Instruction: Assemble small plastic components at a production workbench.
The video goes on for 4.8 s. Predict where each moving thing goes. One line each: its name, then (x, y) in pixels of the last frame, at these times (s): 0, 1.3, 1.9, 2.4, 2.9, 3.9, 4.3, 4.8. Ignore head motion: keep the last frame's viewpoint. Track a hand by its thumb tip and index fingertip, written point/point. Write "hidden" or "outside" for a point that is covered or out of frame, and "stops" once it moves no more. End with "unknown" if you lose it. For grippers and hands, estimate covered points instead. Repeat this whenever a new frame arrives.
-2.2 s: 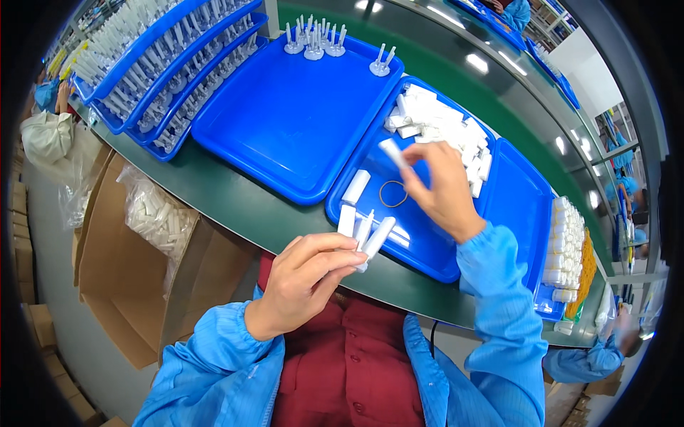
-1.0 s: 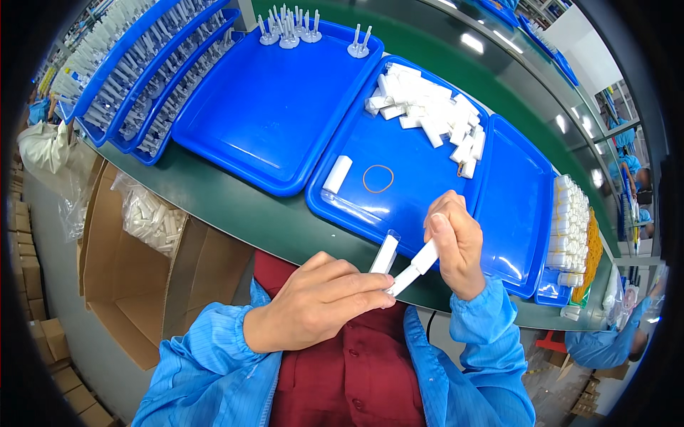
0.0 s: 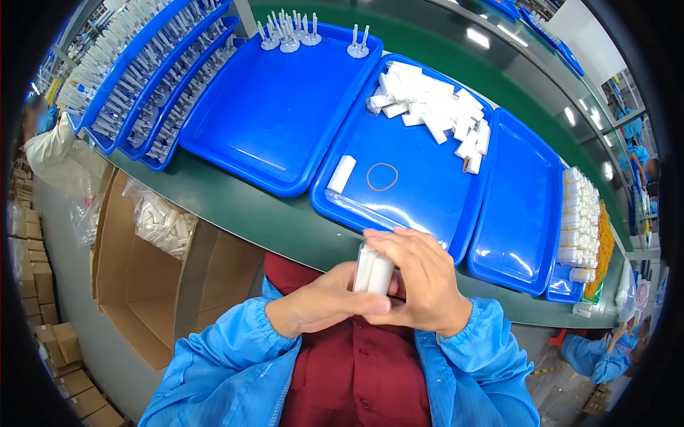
pronged base with white sleeves: (373, 272) (376, 253) (327, 224) (386, 261) (358, 249) (398, 257) (424, 257) (586, 286)
single rubber band: (383, 176) (399, 261) (398, 206) (369, 273) (394, 274) (391, 253) (506, 274) (584, 283)
left hand: (386, 299)/(400, 274) (402, 285)/(396, 270) (376, 229)/(360, 199) (399, 269)/(410, 202) (358, 229)/(388, 238) (371, 208)/(395, 188) (444, 281)/(431, 211) (461, 247)/(445, 195)
right hand: (366, 306)/(374, 230) (370, 295)/(403, 200) (515, 175)/(478, 143) (373, 287)/(400, 227) (372, 295)/(382, 234) (382, 271)/(412, 228) (407, 280)/(440, 249) (576, 289)/(594, 293)

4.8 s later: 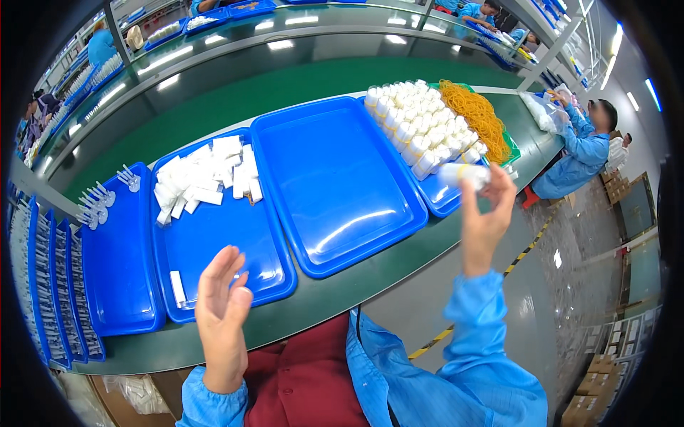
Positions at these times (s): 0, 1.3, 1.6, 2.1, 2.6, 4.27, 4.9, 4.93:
clear pronged base: hidden hidden (110, 259) (228, 326) (231, 325) (238, 343) (220, 329) (224, 330)
white plastic sleeve: hidden (243, 205) (233, 227) (229, 252) (236, 279) (242, 342) hidden hidden
white plastic sleeve: hidden hidden (205, 221) (205, 221) (205, 221) (224, 320) hidden hidden
white plastic sleeve: hidden hidden (180, 253) (180, 253) (180, 253) (180, 253) (224, 266) (227, 271)
left hand: (248, 286)/(232, 247) (108, 214)/(106, 210) (119, 270)/(111, 262) (238, 341)/(225, 330) (239, 337)/(224, 329) (243, 351)/(219, 343) (227, 353)/(220, 345) (231, 355)/(226, 348)
right hand: (458, 185)/(485, 168) (248, 212)/(241, 198) (239, 227)/(238, 216) (219, 244)/(217, 232) (230, 279)/(225, 253) (221, 315)/(230, 316) (204, 237)/(218, 252) (207, 237)/(224, 258)

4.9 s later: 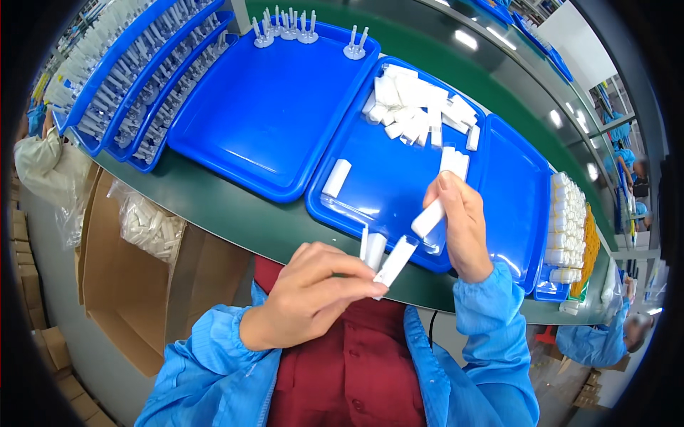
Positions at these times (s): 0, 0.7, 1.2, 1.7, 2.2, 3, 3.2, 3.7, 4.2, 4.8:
clear pronged base: (379, 266) (365, 250) (337, 231) (385, 261) (379, 254) (379, 261) (374, 260) (413, 260) (357, 211) (348, 226)
white plastic sleeve: (430, 218) (377, 243) hidden hidden hidden hidden hidden hidden hidden hidden
white plastic sleeve: (337, 178) (337, 178) (381, 173) (422, 211) (397, 247) hidden hidden hidden hidden hidden
left hand: (353, 289)/(376, 287) (346, 269)/(347, 258) (321, 271)/(340, 256) (364, 295)/(389, 283) (351, 279)/(359, 271) (390, 297)/(393, 240) (411, 280)/(411, 256) (432, 280)/(419, 273) (387, 208)/(364, 203) (385, 233)/(369, 233)
right hand: (440, 176)/(424, 201) (389, 200)/(375, 216) (388, 188)/(377, 156) (429, 199)/(424, 174) (383, 260)/(394, 223) (397, 284)/(407, 246) (381, 309)/(404, 254) (482, 296)/(524, 260) (583, 266)/(587, 265) (617, 269)/(616, 266)

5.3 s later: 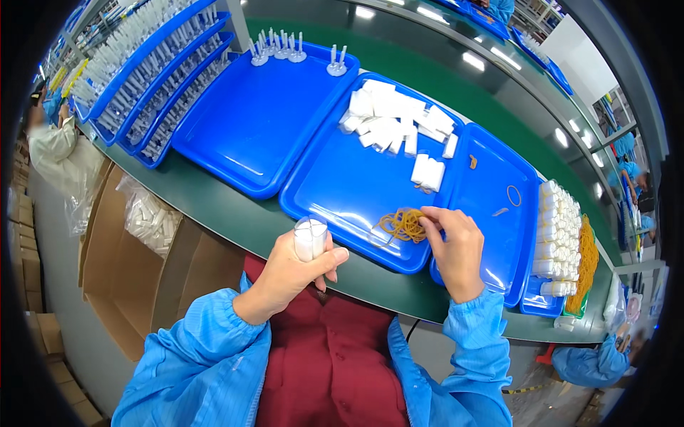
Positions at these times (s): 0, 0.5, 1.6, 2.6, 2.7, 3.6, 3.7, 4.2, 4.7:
clear pronged base: (310, 240) (310, 241) (366, 261) (348, 262) (365, 271) (548, 287) stops
bunch of rubber bands: (405, 225) (393, 215) stops
single rubber band: (500, 211) (500, 211) (386, 261) (386, 277) (395, 272) hidden hidden hidden hidden
small orange rubber scrap: (472, 162) (472, 162) (472, 162) (472, 162) (472, 162) (472, 162) (472, 162) (472, 162) (502, 80)
left hand: (344, 253)/(330, 251) (342, 257)/(331, 234) (385, 297)/(382, 282) (380, 287)/(367, 188) (385, 286)/(375, 185) (394, 292)/(423, 240) (389, 286)/(416, 237) (369, 274)/(387, 236) (308, 238)/(311, 203)
right hand: (427, 220)/(427, 210) (442, 223)/(444, 209) (361, 273)/(402, 206) (372, 315)/(391, 209) (347, 311)/(384, 223) (544, 284)/(560, 283) (541, 281)/(556, 277) (481, 176)/(486, 170) (496, 146)/(507, 135)

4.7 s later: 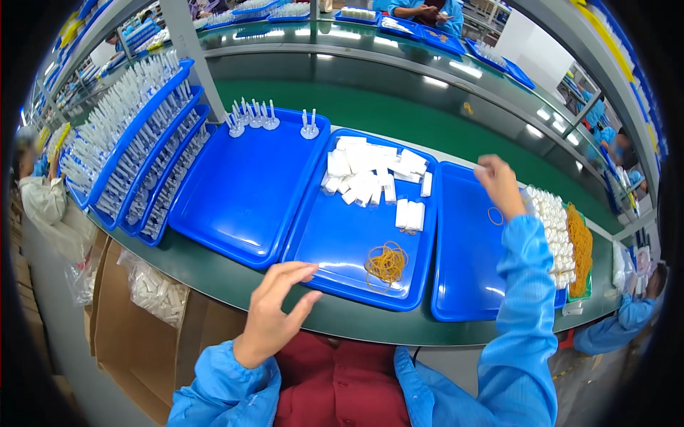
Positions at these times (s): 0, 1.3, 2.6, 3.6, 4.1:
small orange rubber scrap: (468, 108) (307, 93) stops
clear pronged base: (309, 127) (252, 183) (377, 316) (380, 328) (347, 290)
white plastic sleeve: hidden (390, 217) (389, 317) hidden hidden
white plastic sleeve: hidden hidden (408, 219) (399, 312) (356, 281)
left hand: (315, 296)/(313, 266) (246, 197)/(253, 183) (365, 334)/(371, 325) (368, 348)/(382, 335) (341, 308)/(343, 298)
right hand: (474, 171)/(482, 157) (396, 228)/(400, 214) (390, 287)/(390, 295) (388, 289)/(404, 297) (377, 224)/(381, 220)

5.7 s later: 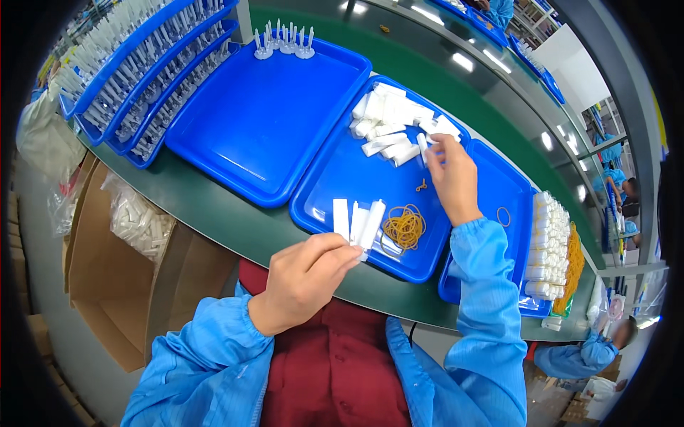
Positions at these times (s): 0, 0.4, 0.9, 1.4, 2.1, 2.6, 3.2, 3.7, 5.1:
single rubber band: (503, 217) (503, 217) (503, 217) (503, 217) (503, 217) (503, 217) (391, 287) (382, 284) (377, 287)
clear pronged base: (357, 232) (352, 233) (372, 253) (374, 259) (359, 277) (358, 282) (336, 264) (339, 266) (336, 259)
white plastic sleeve: (424, 148) (427, 166) (417, 203) (408, 229) hidden hidden hidden hidden hidden
left hand: (350, 264)/(356, 253) (342, 262)/(353, 253) (354, 285)/(376, 277) (361, 293)/(379, 277) (386, 294)/(385, 289) (385, 303)/(374, 296) (375, 281)/(364, 267) (374, 289)/(360, 274) (365, 295)/(365, 259)
right hand: (427, 156)/(431, 145) (431, 184)/(429, 169) (423, 192)/(424, 168) (407, 224)/(412, 196) (349, 319)/(377, 244) (471, 230)/(483, 212) (395, 293)/(394, 285) (404, 283)/(393, 265) (365, 331)/(384, 293)

